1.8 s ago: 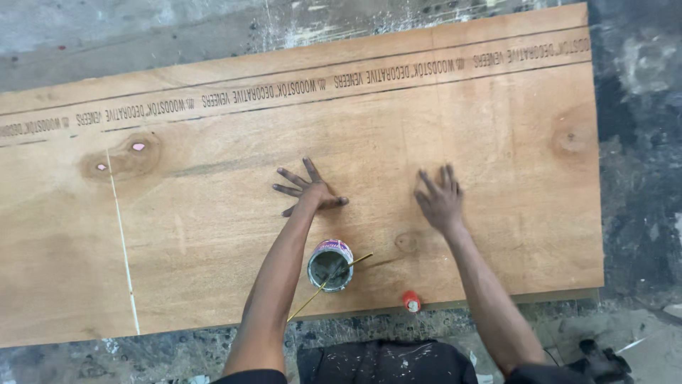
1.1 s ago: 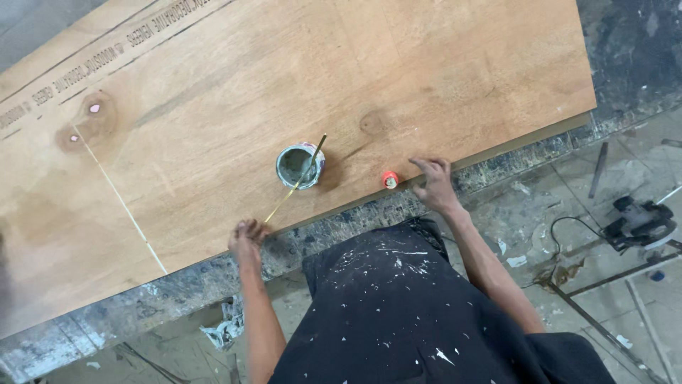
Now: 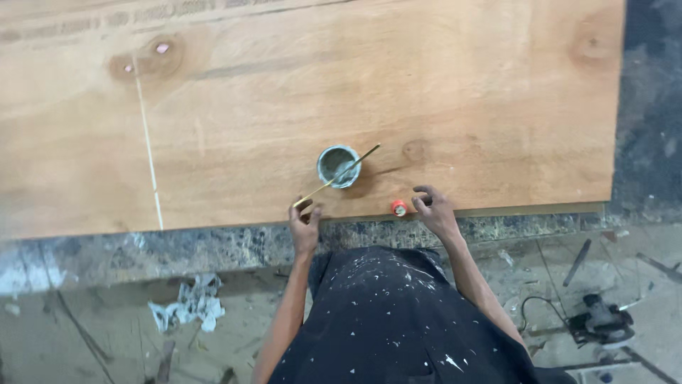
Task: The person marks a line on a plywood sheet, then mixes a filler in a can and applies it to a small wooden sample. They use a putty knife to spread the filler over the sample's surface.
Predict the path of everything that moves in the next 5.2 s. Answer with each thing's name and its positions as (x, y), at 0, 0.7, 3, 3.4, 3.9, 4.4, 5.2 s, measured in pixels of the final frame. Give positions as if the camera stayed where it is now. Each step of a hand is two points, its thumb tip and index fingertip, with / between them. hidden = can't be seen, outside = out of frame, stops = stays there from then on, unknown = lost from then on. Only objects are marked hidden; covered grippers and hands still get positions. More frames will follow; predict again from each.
yellow mixing stick: (362, 157) (362, 157) hidden (521, 10) (516, 82) (523, 131) (510, 202)
left hand: (318, 204)/(303, 195) (318, 188)/(315, 184) (375, 82)/(362, 68) (374, 85)/(364, 69) (375, 91)/(365, 75) (374, 96)/(363, 79) (361, 111)/(346, 95)
right hand: (414, 199)/(416, 189) (381, 161)/(382, 147) unknown

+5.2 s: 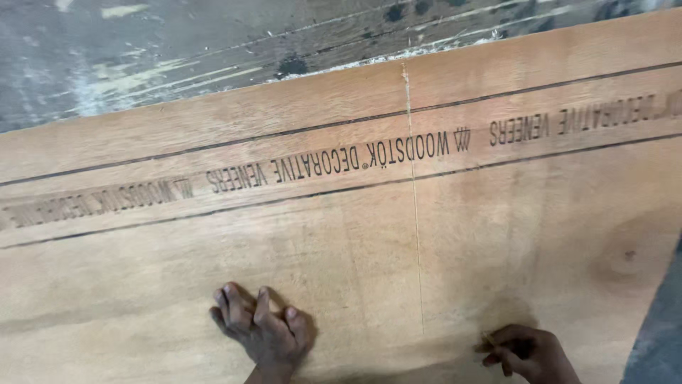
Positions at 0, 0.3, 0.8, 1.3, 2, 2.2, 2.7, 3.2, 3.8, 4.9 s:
yellow mixing stick: (496, 347) (515, 319) outside outside outside outside hidden hidden hidden hidden
left hand: (289, 307)/(261, 286) (298, 257)/(271, 239) outside outside outside outside outside outside outside outside
right hand: (496, 344)/(497, 341) (483, 287)/(479, 283) outside outside/(401, 382) outside outside outside outside outside outside

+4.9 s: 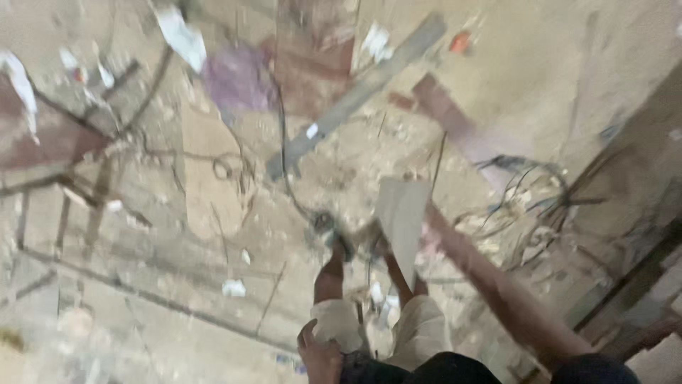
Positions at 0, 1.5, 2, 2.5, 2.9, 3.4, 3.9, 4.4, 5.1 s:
long grey and brown laminate strip: (403, 222) outside outside outside outside outside outside outside outside
left hand: (333, 336)/(316, 316) outside outside outside outside outside outside outside outside
right hand: (391, 252)/(387, 205) outside outside outside outside outside outside outside outside

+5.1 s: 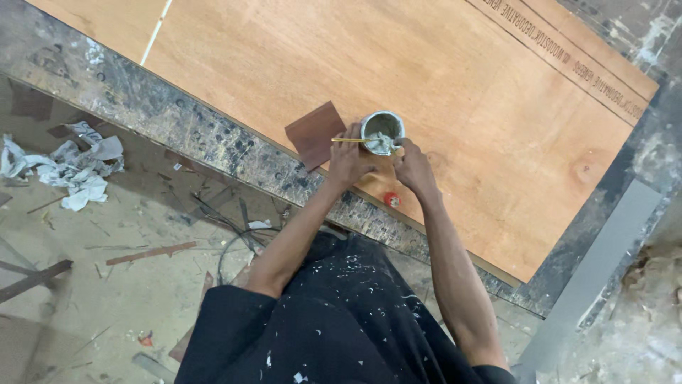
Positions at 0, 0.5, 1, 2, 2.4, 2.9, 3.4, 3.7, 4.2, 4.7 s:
purple can of filler: (382, 133) (387, 175) (352, 181) (356, 183) (334, 160) (319, 159) (311, 154) (306, 143) (319, 143) (306, 136)
yellow mixing stick: (394, 147) (394, 185) (365, 193) (361, 198) (361, 167) (333, 172) (330, 164) (327, 171) (335, 170) (317, 170)
yellow mixing stick: (353, 140) (355, 172) (357, 199) (359, 199) hidden hidden hidden hidden hidden hidden
left hand: (379, 162)/(364, 122) (389, 202)/(382, 153) (344, 205)/(348, 156) (338, 149)/(359, 161) (304, 130)/(336, 144) (284, 135)/(309, 140) (275, 129)/(299, 135) (265, 118)/(295, 124) (275, 119)/(302, 117) (263, 115)/(289, 114)
right hand: (394, 156)/(394, 143) (382, 188)/(388, 176) (369, 209)/(366, 208) (371, 218)/(372, 216) (366, 195)/(370, 189) (340, 187)/(340, 193) (329, 196)/(338, 186) (335, 204)/(340, 192) (339, 206)/(348, 196) (327, 201)/(336, 183)

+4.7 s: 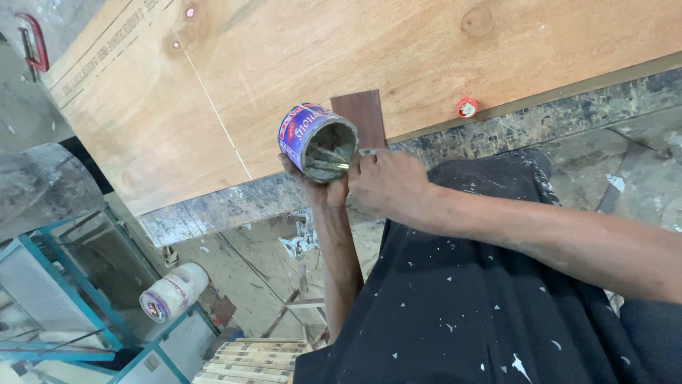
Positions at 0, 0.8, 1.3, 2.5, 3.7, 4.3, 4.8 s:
purple can of filler: (318, 142) (316, 148) (320, 149) (316, 155) (309, 156) (325, 162) (312, 156)
yellow mixing stick: (336, 165) (335, 149) (348, 149) (332, 138) (319, 145) (338, 175) (318, 158)
left hand: (281, 160)/(308, 130) (279, 164)/(307, 136) (281, 170)/(312, 136) (280, 163)/(316, 142) (269, 165)/(309, 141) (286, 157)/(327, 146) (268, 163)/(312, 145)
right hand: (367, 180)/(365, 156) (372, 177)/(357, 143) (372, 160)/(375, 151) (364, 158)/(366, 146) (353, 163)/(356, 149) (372, 184)/(377, 183) (353, 188)/(355, 174)

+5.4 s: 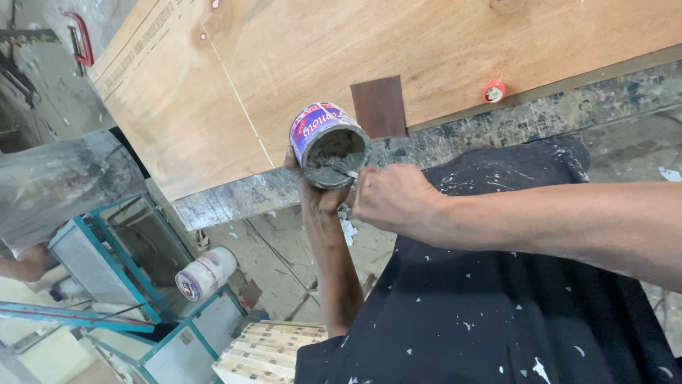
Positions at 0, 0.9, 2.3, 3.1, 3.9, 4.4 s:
purple can of filler: (329, 145) (342, 146) (339, 136) (354, 150) stops
yellow mixing stick: (347, 173) (358, 169) (363, 133) hidden (376, 135) hidden
left hand: (285, 153)/(324, 132) (296, 145)/(336, 130) (292, 145)/(334, 121) (313, 146)/(345, 119) (316, 133)/(334, 107) (316, 138)/(325, 108)
right hand: (377, 202)/(382, 191) (393, 188)/(399, 183) (403, 158)/(406, 151) (390, 123)/(390, 109) (410, 145)/(419, 139) (395, 121)/(411, 110)

